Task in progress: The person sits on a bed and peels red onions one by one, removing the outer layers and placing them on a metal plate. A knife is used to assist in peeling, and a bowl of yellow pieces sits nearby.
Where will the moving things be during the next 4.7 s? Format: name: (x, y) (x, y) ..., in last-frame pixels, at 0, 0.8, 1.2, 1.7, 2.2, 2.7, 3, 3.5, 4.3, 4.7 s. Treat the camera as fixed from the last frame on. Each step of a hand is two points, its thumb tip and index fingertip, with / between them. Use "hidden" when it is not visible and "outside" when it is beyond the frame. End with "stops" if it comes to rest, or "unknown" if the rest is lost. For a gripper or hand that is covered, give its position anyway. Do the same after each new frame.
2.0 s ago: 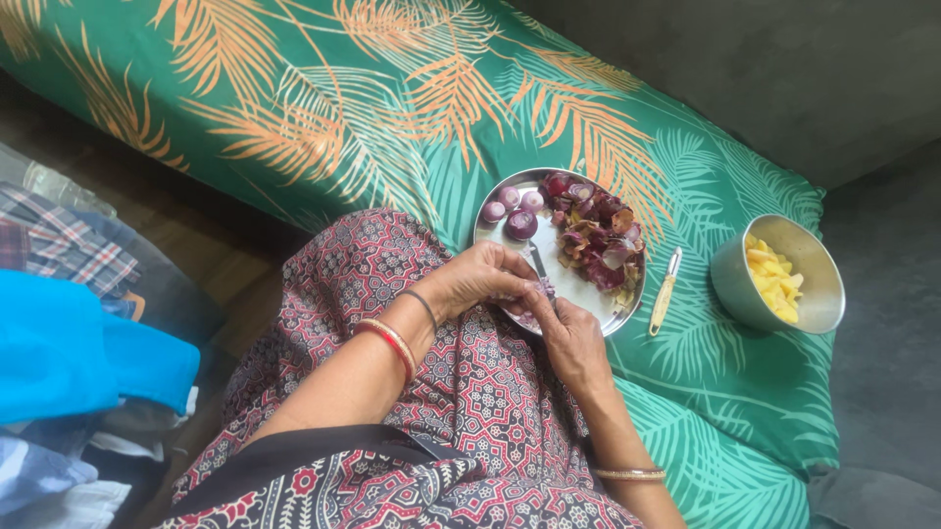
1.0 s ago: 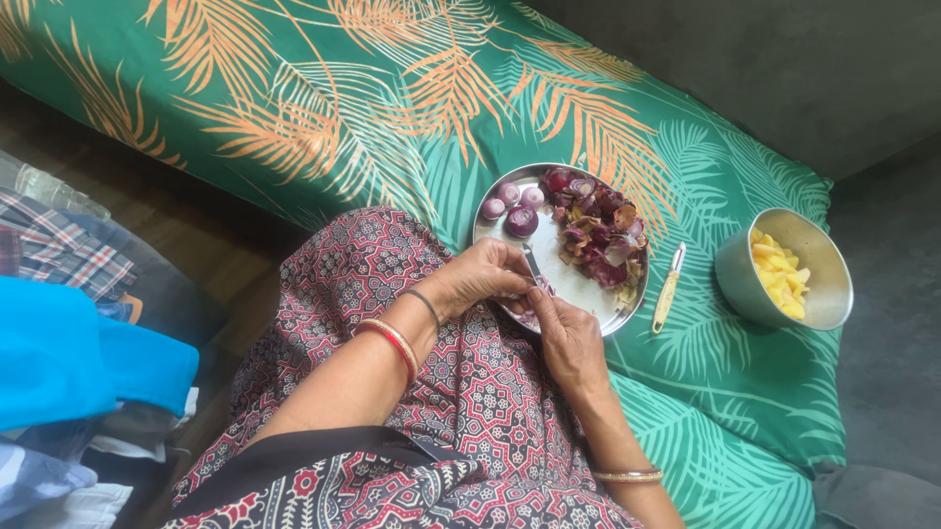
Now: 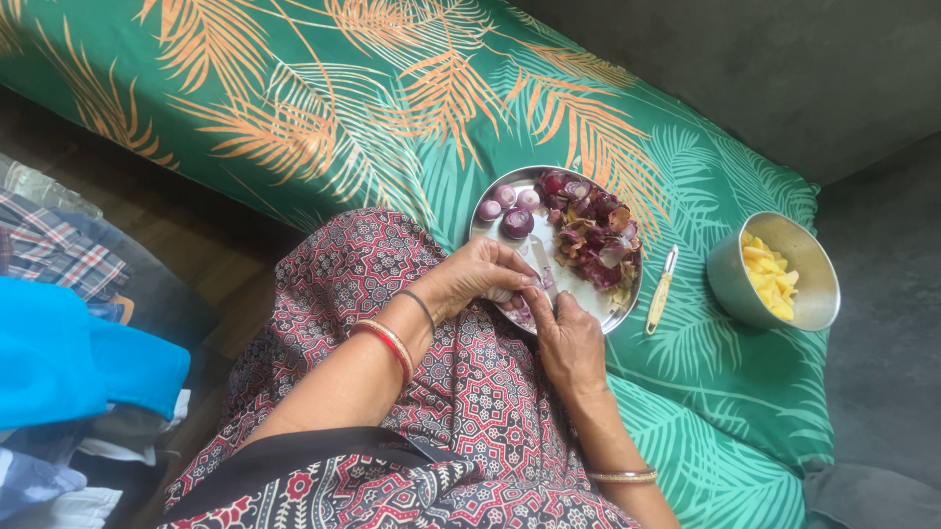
right hand: (533, 294)/(553, 320) (542, 288)/(538, 318) (544, 290)/(527, 317) (535, 296)/(521, 308) (533, 296)/(520, 306) (533, 295)/(523, 307) (530, 295)/(522, 303) (529, 294)/(535, 309) (534, 292)/(536, 311) (535, 292)/(528, 305)

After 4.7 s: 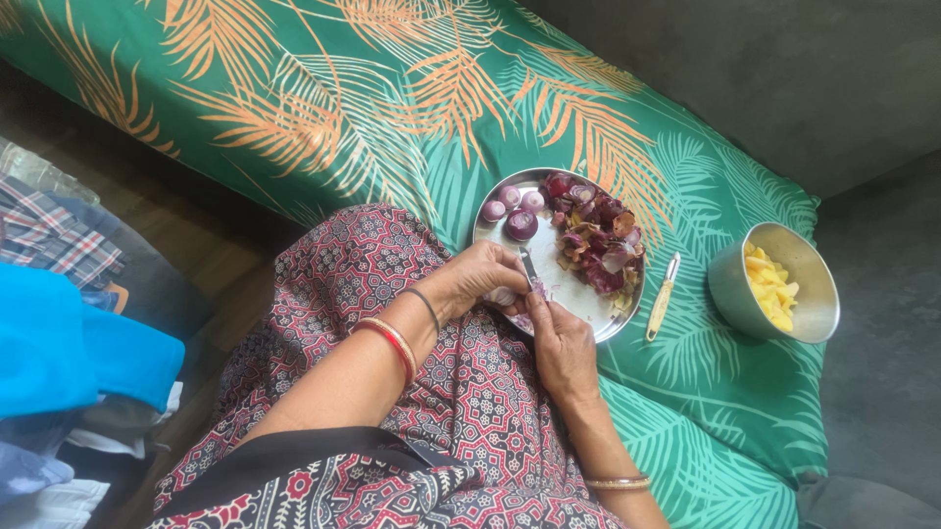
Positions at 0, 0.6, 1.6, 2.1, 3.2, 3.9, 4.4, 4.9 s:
right hand: (537, 297)/(529, 309) (537, 297)/(546, 316) (544, 292)/(528, 314) (538, 295)/(524, 311) (534, 297)/(527, 310) (534, 297)/(542, 314) (536, 291)/(538, 308) (542, 290)/(541, 315)

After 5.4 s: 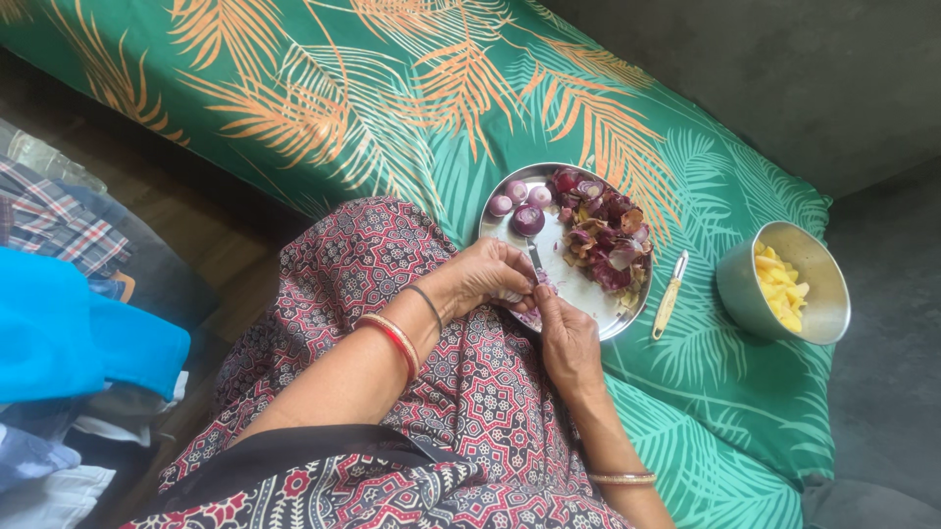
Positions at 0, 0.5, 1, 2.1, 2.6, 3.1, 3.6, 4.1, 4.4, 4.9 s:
small kitchen knife: (537, 267) (547, 267) (540, 268) (558, 287) (571, 279) (569, 252) (562, 270) (575, 284) (561, 271) (530, 276)
peeled red onion piece: (531, 288) (538, 290) (535, 292) (530, 275) (522, 271) (511, 270) (530, 278) (555, 288) (553, 290) (544, 282)
left hand: (529, 283)/(534, 281) (533, 286)/(538, 282) (532, 288)/(534, 286) (547, 278)/(532, 279) (537, 279)/(529, 277) (517, 246)/(534, 246) (539, 260)/(547, 248) (539, 279)/(555, 274) (537, 279)/(550, 273) (531, 268)/(556, 271)
right hand: (543, 291)/(529, 305) (542, 294)/(549, 317) (541, 294)/(531, 305) (549, 302)/(567, 320) (556, 300)/(580, 317) (564, 282)/(555, 271) (527, 299)/(542, 270) (540, 302)/(570, 319) (535, 301)/(561, 317) (542, 293)/(534, 331)

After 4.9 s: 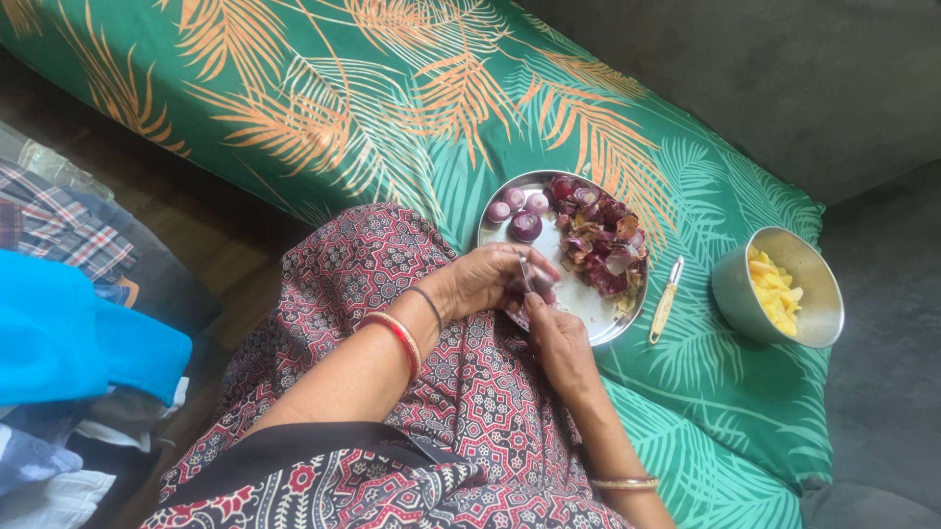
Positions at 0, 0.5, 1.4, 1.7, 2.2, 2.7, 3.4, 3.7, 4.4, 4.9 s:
small kitchen knife: (526, 278) (571, 272) (561, 278) (557, 270) (549, 272) (550, 269) (560, 274) (554, 270) (553, 268) (546, 268)
left hand: (527, 270)/(551, 273) (540, 277)/(549, 272) stops
right hand: (538, 295)/(531, 333) (561, 291)/(555, 321) (565, 296)/(552, 331) (553, 296)/(537, 318) (551, 296)/(534, 328) (545, 297)/(530, 321) (560, 289)/(553, 330) (544, 294)/(534, 321) (546, 293)/(530, 317) (544, 295)/(522, 312)

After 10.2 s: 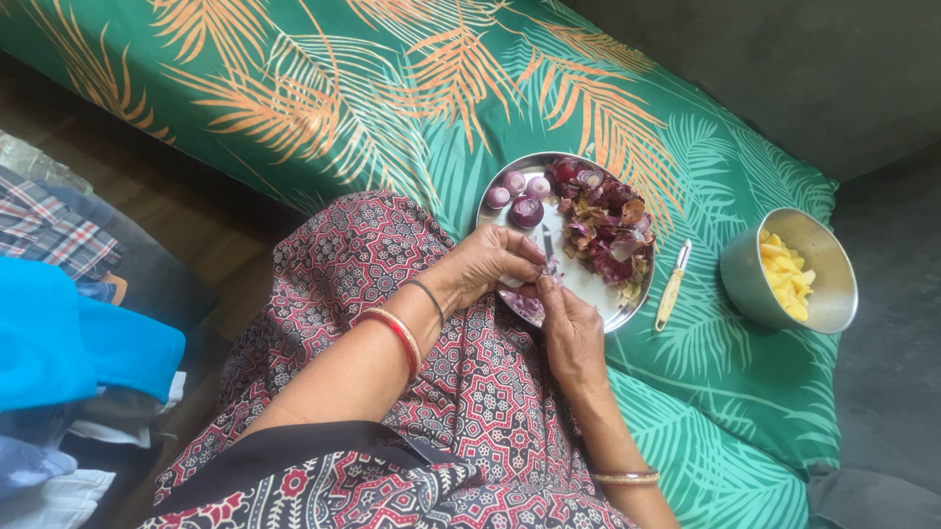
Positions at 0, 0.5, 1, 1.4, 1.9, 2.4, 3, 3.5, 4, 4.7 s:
small kitchen knife: (548, 253) (550, 252) (557, 251) (550, 253) (552, 253) (549, 255) (545, 255) (551, 254) (539, 262) (578, 266)
right hand: (546, 281)/(529, 292) (545, 279)/(529, 291) (546, 280)/(536, 282) (553, 279)/(536, 293) (547, 285)/(531, 302) (549, 283)/(532, 302) (546, 283)/(540, 299) (546, 285)/(548, 300) (545, 284)/(543, 297) (563, 283)/(579, 297)

